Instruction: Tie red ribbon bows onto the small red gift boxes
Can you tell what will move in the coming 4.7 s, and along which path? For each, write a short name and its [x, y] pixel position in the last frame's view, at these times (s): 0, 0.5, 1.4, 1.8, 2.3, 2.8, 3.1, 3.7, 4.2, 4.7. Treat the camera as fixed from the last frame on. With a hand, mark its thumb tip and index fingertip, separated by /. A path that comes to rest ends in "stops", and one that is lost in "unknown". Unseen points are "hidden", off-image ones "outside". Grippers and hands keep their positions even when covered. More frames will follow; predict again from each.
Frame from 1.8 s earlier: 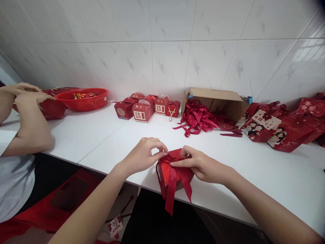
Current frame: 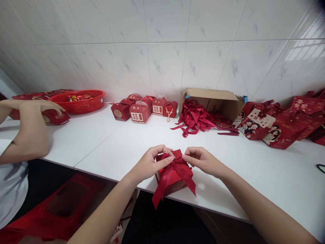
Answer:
small red gift box with cord handle: [173, 177] [173, 177] [174, 174] [175, 176] [175, 176] [175, 177] [176, 174] [174, 170] [217, 152] [283, 148]
red ribbon bow: [176, 164] [174, 163] [177, 160] [177, 162] [178, 162] [179, 162] [179, 159] [172, 163] [218, 141] [291, 141]
left hand: [174, 157]/[169, 162] [170, 151]/[169, 159] [175, 162]/[165, 164] [173, 151]/[166, 161] [179, 157]/[176, 159] [180, 163]/[175, 165] [179, 161]/[174, 157] [150, 155]/[146, 149] stops
right hand: [182, 157]/[188, 163] [183, 158]/[188, 165] [186, 153]/[191, 160] [185, 154]/[191, 161] [184, 156]/[190, 163] [187, 152]/[195, 159] [187, 151]/[194, 157] [177, 161]/[175, 160] [225, 136]/[224, 137] [217, 129]/[213, 129]

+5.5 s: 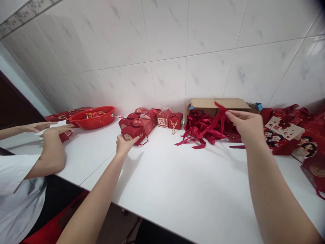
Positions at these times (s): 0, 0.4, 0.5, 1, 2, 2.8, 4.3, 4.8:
small red gift box with cord handle: [133, 134] [138, 140] [145, 148] [169, 178] [170, 188] [173, 191] [172, 191] [172, 195]
red satin ribbon: [219, 117] [259, 113] [264, 115] [241, 135] [212, 173] [210, 178] hidden [180, 188]
red satin ribbon: [203, 137] [220, 146] [223, 150] [229, 162] [240, 163] stops
left hand: [139, 139]/[124, 135] [140, 139]/[129, 135] [144, 150]/[133, 142] [163, 190]/[155, 164] [163, 209]/[160, 170] [170, 177]/[174, 174] [157, 187]/[152, 185] [152, 187]/[146, 184]
right hand: [225, 113]/[227, 110] [268, 99]/[273, 93] [273, 102]/[279, 96] [233, 124]/[233, 123] [186, 165]/[192, 171] [184, 167]/[191, 174] unknown

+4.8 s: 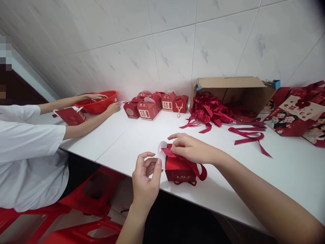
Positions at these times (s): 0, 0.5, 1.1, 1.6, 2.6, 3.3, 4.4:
small red gift box with cord handle: [180, 166] [181, 167] [181, 165] [182, 166] [178, 163] [187, 163] [187, 163]
red satin ribbon: [187, 161] [192, 166] [164, 152] [180, 157] [186, 153] [191, 152] [189, 149]
left hand: [160, 161]/[154, 158] [156, 153]/[157, 152] [142, 157]/[138, 163] [169, 143]/[165, 154] [163, 152]/[155, 161] [157, 156]/[154, 154] [142, 146]/[142, 141]
right hand: [171, 149]/[179, 159] [170, 150]/[174, 160] [191, 136]/[191, 138] [191, 153]/[195, 150] [201, 147]/[215, 155] [220, 137]/[214, 144] [239, 129]/[234, 130]

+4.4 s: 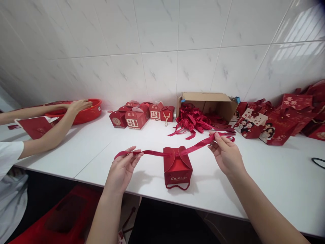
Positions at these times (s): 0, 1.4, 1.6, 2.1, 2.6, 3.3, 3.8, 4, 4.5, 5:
red satin ribbon: [179, 153] [189, 134] [189, 135] [179, 115] [166, 131] [177, 157] stops
left hand: [134, 155]/[134, 149] [158, 99]/[160, 105] [160, 97]/[162, 104] [180, 115]/[175, 119] [171, 120]/[171, 114] [132, 162]/[133, 159] [174, 159]/[173, 155] [174, 159]/[173, 155] [174, 159]/[163, 158] [174, 158]/[158, 161]
right hand: [216, 133]/[212, 134] [197, 100]/[193, 102] [197, 99]/[195, 101] [179, 117]/[175, 117] [184, 127]/[173, 130] [220, 156]/[220, 157] [182, 158]/[178, 152] [180, 165]/[175, 151] [184, 152]/[191, 155] [187, 161]/[197, 159]

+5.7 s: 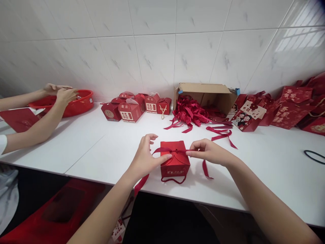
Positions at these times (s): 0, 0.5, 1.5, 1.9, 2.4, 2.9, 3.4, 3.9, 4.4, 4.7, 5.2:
small red gift box with cord handle: [174, 161] [176, 163] [173, 163] [172, 167] [172, 165] [172, 166] [171, 166] [171, 167] [172, 167] [169, 170] [166, 170]
red satin ribbon: [174, 151] [181, 146] [168, 151] [164, 149] [172, 145] [171, 146] [170, 146] [170, 148] [170, 146] [171, 147] [173, 156]
left hand: [170, 154]/[159, 141] [173, 147]/[173, 143] [164, 148]/[158, 158] [172, 139]/[167, 150] [172, 150]/[170, 143] [168, 151]/[166, 151] [165, 149]/[166, 149] [165, 149]/[166, 149] [167, 145]/[166, 146] [170, 151]/[171, 151] [168, 153]/[172, 155]
right hand: [187, 153]/[195, 159] [189, 148]/[186, 152] [175, 146]/[173, 150] [172, 151]/[167, 152] [172, 147]/[174, 157] [172, 147]/[174, 147] [172, 150]/[169, 150] [171, 148]/[171, 156] [171, 147]/[170, 156] [173, 148]/[169, 153] [180, 160]/[173, 144]

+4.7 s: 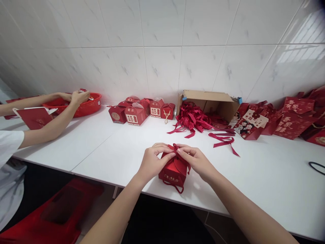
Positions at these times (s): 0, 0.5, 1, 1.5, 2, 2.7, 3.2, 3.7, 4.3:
red satin ribbon: [175, 150] [177, 159] [175, 159] [174, 159] [176, 165] [177, 166] [176, 165] [175, 162] [175, 159]
left hand: [174, 154]/[175, 154] [172, 155]/[176, 158] [167, 154]/[171, 157] [167, 152]/[170, 153] [169, 159]/[168, 160] [173, 164]/[171, 164] [172, 160]/[165, 161] [172, 156]/[166, 160] [174, 159]/[170, 158]
right hand: [177, 151]/[173, 156] [183, 163]/[177, 147] [181, 154]/[169, 156] [183, 160]/[168, 164] [185, 164]/[169, 169] [186, 164]/[169, 170] [186, 164]/[169, 170] [185, 162]/[172, 167] [180, 154]/[179, 150]

